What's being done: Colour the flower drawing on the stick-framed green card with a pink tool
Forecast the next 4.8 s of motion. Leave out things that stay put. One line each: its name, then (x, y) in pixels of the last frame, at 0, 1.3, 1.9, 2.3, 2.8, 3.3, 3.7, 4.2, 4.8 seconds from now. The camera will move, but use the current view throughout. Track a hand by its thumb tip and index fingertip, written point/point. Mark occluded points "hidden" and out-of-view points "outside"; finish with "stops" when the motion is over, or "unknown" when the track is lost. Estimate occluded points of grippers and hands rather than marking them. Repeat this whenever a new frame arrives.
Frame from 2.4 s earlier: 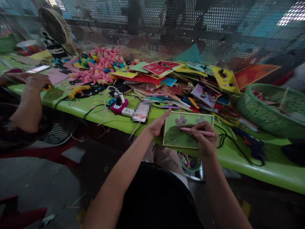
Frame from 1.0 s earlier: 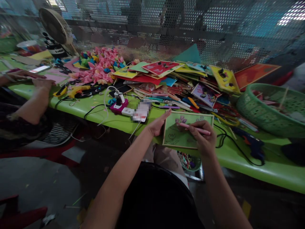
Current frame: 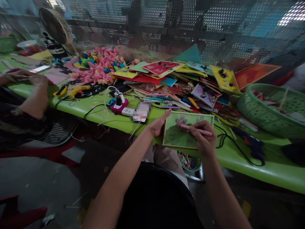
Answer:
pink colouring pen: (195, 130) (200, 139) (200, 141) (200, 138) (200, 138) (201, 136) (200, 137) (204, 136) (207, 138)
right hand: (190, 127)/(193, 129) (198, 138)/(197, 136) (196, 140)/(196, 138) (196, 138)/(196, 136) (197, 137)/(196, 135) (198, 136)/(197, 135) (198, 136)/(197, 135) (202, 135)/(201, 134) (205, 136)/(205, 135)

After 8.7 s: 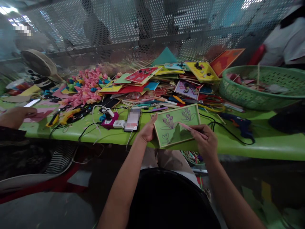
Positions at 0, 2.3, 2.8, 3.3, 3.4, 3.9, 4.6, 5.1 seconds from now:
stick-framed green card with flower drawing: (178, 126) (165, 121) (172, 126) (177, 122) stops
pink colouring pen: (193, 130) hidden hidden (195, 130) (195, 130) (193, 129) (192, 128) (188, 129)
left hand: (158, 112)/(167, 114) (161, 122)/(170, 126) (167, 122)/(174, 127) (163, 117)/(168, 122) (163, 116)/(167, 121) (162, 116)/(167, 118) stops

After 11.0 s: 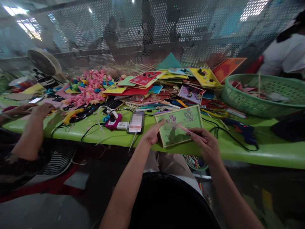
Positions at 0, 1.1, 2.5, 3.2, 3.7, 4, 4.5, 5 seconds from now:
pink colouring pen: (193, 134) (180, 137) (187, 138) (184, 137) (181, 137) (183, 137) (181, 137) (178, 138)
right hand: (191, 134)/(189, 131) (178, 137)/(176, 134) (185, 137)/(183, 136) (182, 136)/(180, 135) (179, 138)/(177, 135) (181, 137)/(179, 134) (179, 138)/(177, 135) (176, 139)/(174, 137)

